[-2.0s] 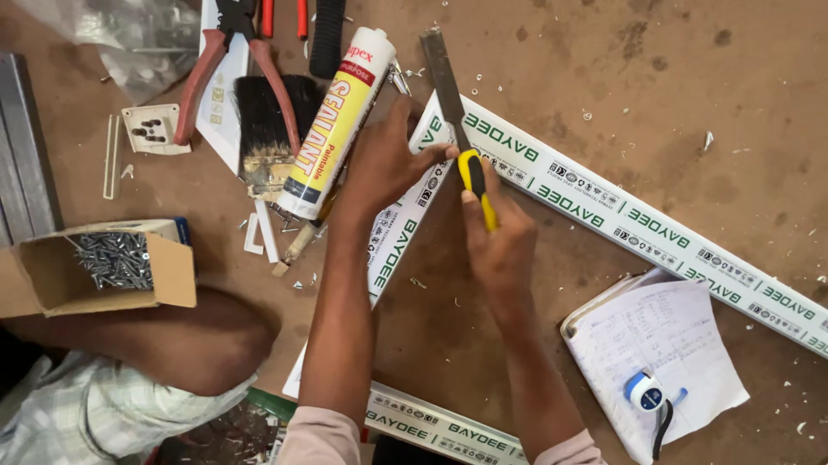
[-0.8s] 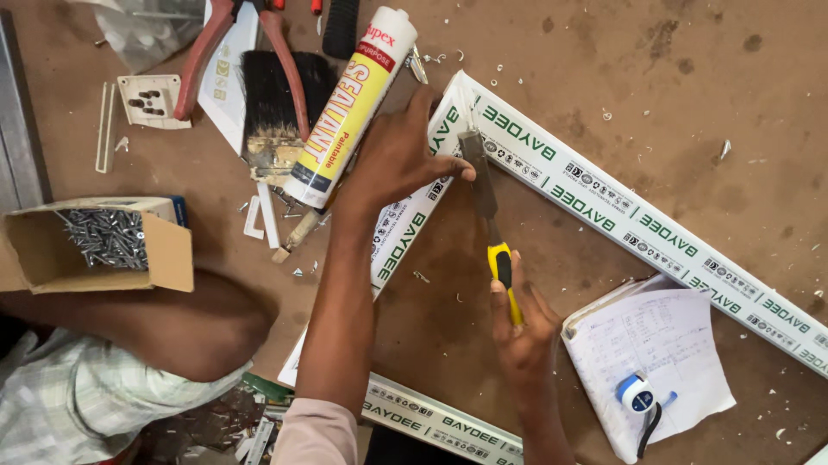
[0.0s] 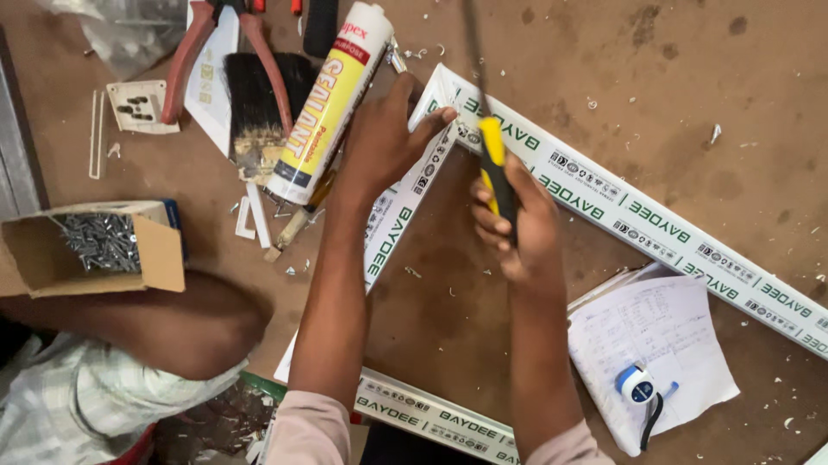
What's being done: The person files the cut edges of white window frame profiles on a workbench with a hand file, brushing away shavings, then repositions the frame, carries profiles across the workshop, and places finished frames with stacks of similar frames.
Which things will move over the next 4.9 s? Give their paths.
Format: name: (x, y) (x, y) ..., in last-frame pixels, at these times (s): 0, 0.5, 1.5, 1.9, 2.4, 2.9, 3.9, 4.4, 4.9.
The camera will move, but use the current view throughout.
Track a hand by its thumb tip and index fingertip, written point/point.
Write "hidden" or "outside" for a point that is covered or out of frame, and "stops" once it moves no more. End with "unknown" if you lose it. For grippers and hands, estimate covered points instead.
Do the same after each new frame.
flat hand file with yellow and black handle: (490, 127) (521, 346) (777, 452) (768, 421) (791, 425) (804, 419) (785, 421) outside outside
white rectangular window frame with BAYDEE film: (634, 217) (668, 241) (716, 285) (749, 332) (736, 335) (747, 292) (770, 300) (767, 345) (780, 305)
left hand: (454, 113)/(418, 100) (410, 75)/(398, 75) (813, 395)/outside (814, 398)/outside (801, 399)/outside (809, 388)/outside (819, 395)/outside (801, 403)/outside (806, 405)/outside
right hand: (520, 160)/(492, 163) (535, 398)/(519, 358) outside (747, 447)/(748, 442) (771, 444)/(769, 442) (781, 435)/(784, 435) (767, 445)/(775, 444) (807, 440)/(819, 437) (817, 437)/outside

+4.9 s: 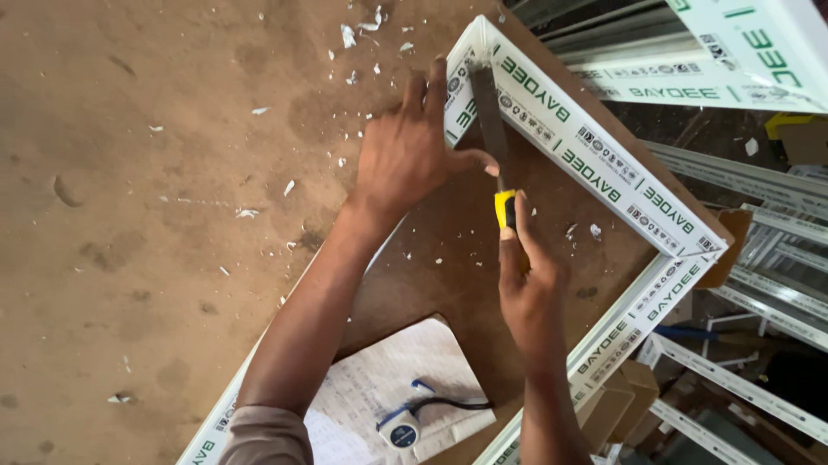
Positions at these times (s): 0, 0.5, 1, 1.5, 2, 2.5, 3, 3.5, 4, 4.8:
flat hand file with yellow and black handle: (501, 177) (499, 167) (483, 143) (501, 167) (488, 123) (507, 162) (501, 147) (505, 200) (544, 308) (533, 275)
white rectangular window frame with BAYDEE film: (310, 269) (314, 260) (383, 248) (313, 264) (313, 265) (314, 258) (318, 259) (317, 260) (304, 282) (253, 374)
left hand: (493, 168)/(432, 55) (493, 157)/(431, 57) (483, 121)/(434, 60) (494, 157)/(430, 64) (485, 122)/(435, 63) (495, 140)/(430, 66) (482, 133)/(429, 69) (471, 138)/(429, 72) (448, 128)/(442, 62) outside/(491, 461)
right hand: (506, 220)/(519, 182) (503, 222)/(516, 184) (489, 192)/(509, 154) (504, 212)/(519, 178) (489, 177)/(505, 137) (508, 217)/(522, 181) (498, 193)/(515, 154) (514, 247)/(531, 213) (556, 344)/(572, 319) (540, 308)/(560, 281)

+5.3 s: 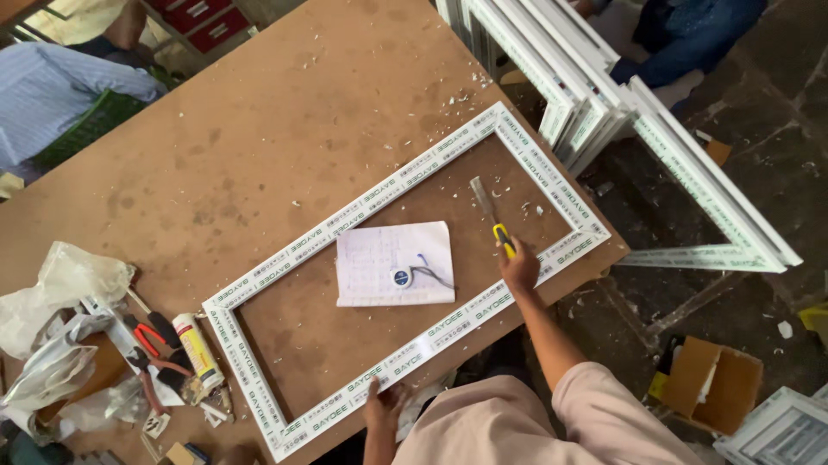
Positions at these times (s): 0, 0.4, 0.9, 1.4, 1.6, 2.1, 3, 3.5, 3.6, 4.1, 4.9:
flat hand file with yellow and black handle: (497, 221) (494, 229) (509, 229) (503, 230) (503, 229) (510, 225) (507, 232) (444, 274) (445, 269) (505, 248) (515, 161)
white rectangular window frame with BAYDEE film: (362, 207) (370, 203) (384, 196) (381, 197) (379, 199) (361, 199) (337, 160) (411, 106) (418, 94) (380, 90) (468, 116)
left hand: (371, 368)/(382, 369) (362, 367)/(368, 370) (409, 333)/(415, 346) (412, 332)/(417, 354) (408, 332)/(423, 351) (389, 349)/(391, 342) (322, 326)/(311, 328) (274, 294)/(228, 295) (292, 297)/(236, 293) (246, 463)/(163, 461) outside
right hand: (494, 233)/(511, 226) (501, 247)/(510, 235) (526, 249)/(528, 232) (517, 251)/(521, 232) (519, 247)/(521, 231) (527, 239)/(529, 222) (523, 247)/(530, 232) (459, 289)/(463, 271) (459, 290)/(458, 273) (528, 280)/(529, 267) (507, 222)/(497, 215)

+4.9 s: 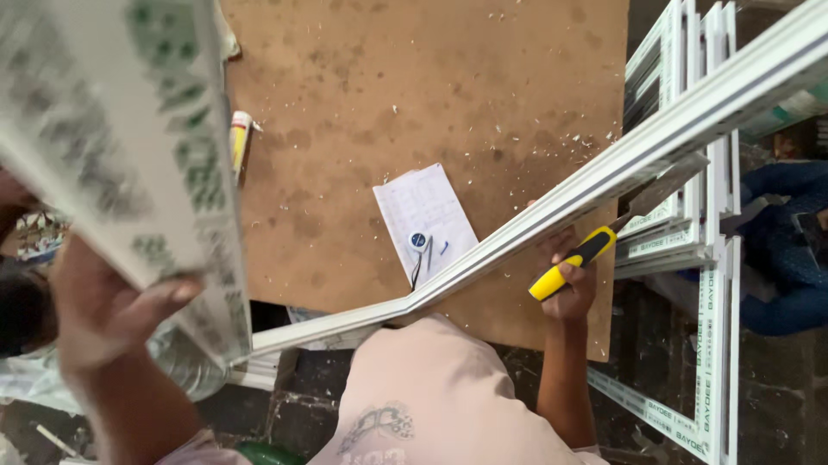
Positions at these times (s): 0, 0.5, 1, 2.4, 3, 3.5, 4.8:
flat hand file with yellow and black handle: (616, 227) (661, 316) (552, 353) (472, 316) (489, 323) (434, 278) (327, 177)
white rectangular window frame with BAYDEE film: (640, 158) (615, 251) (451, 190) (435, 165) (434, 159) (405, 149) (375, 142)
left hand: (199, 277)/(160, 221) (308, 182)/(235, 126) (426, 219)/(422, 151) (447, 182)/(446, 159) (317, 170)/(294, 158) (297, 129)/(292, 139) (282, 131)/(286, 142)
right hand: (565, 266)/(562, 255) (569, 322)/(586, 311) (508, 356)/(512, 349) (449, 320)/(444, 323) (468, 332)/(465, 337) (417, 295)/(422, 296) (336, 196)/(336, 179)

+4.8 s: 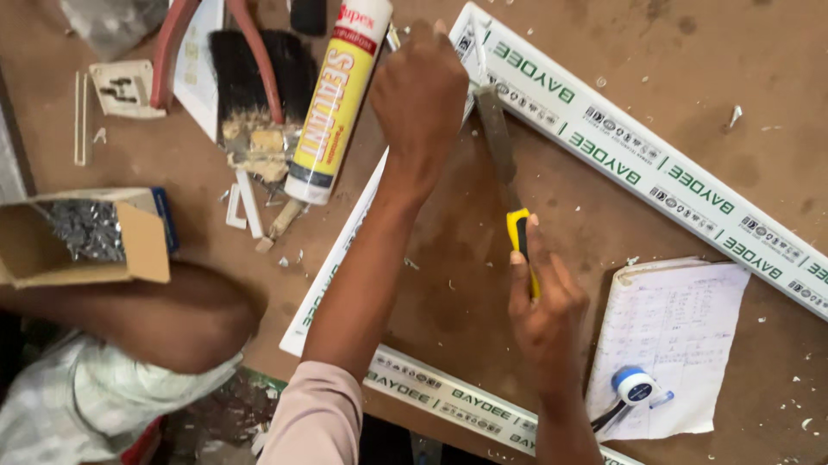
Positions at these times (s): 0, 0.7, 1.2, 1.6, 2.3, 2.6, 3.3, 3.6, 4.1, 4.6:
flat hand file with yellow and black handle: (511, 196) (502, 178) (512, 195) (512, 197) (489, 123) (488, 104) (507, 197) (502, 184) (495, 167) (494, 175)
white rectangular window frame with BAYDEE film: (673, 181) (673, 196) (680, 202) (667, 196) (666, 199) (672, 206) (660, 195) (668, 200) (676, 208) (665, 203)
left hand: (441, 25)/(435, 50) (429, 46)/(414, 46) (438, 57)/(427, 37) (430, 51)/(420, 33) (433, 54)/(420, 40) (434, 45)/(421, 32) (432, 43)/(419, 30) (431, 43)/(415, 30) (435, 54)/(423, 38) (434, 55)/(421, 38)
right hand: (520, 257)/(534, 216) (501, 221)/(522, 179) (518, 250)/(535, 219) (523, 258)/(536, 222) (495, 179)/(510, 139) (500, 169)/(516, 136) (515, 254)/(532, 219) (508, 238)/(525, 206) (503, 226)/(519, 193) (498, 222)/(516, 189)

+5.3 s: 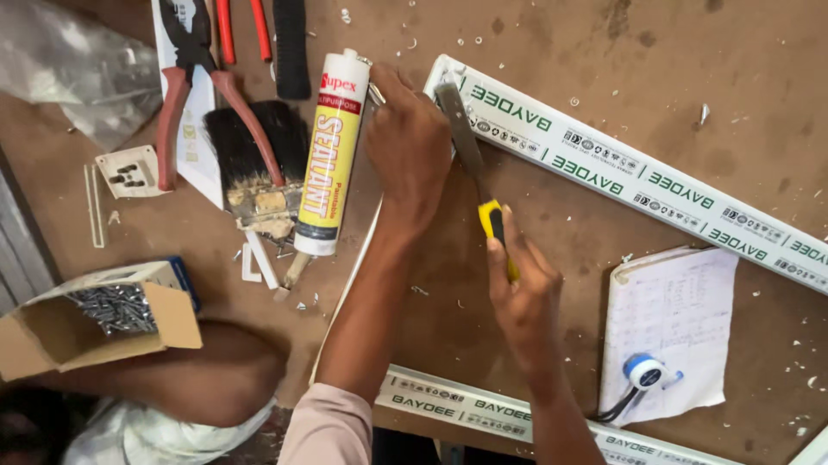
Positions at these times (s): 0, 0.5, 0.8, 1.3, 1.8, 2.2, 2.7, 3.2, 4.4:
flat hand file with yellow and black handle: (483, 191) (480, 186) (474, 170) (461, 126) (628, 381) (667, 403) (692, 418) (806, 386) (815, 351)
white rectangular window frame with BAYDEE film: (653, 189) (654, 188) (651, 185) (651, 186) (674, 194) (684, 199) (684, 199) (707, 228) (693, 226)
left hand: (413, 85)/(397, 81) (413, 91)/(397, 82) (407, 80)/(396, 79) (404, 80)/(391, 65) (432, 49)/(423, 37) (444, 130)/(428, 70) (338, 227)/(320, 183) (822, 306)/outside (817, 307)/outside
right hand: (493, 233)/(504, 198) (489, 235)/(503, 202) (486, 223)/(500, 190) (473, 180)/(485, 149) (605, 408)/(608, 396) (637, 422)/(623, 414) (679, 454)/(687, 441) (778, 413)/(791, 403) (787, 372)/(795, 369)

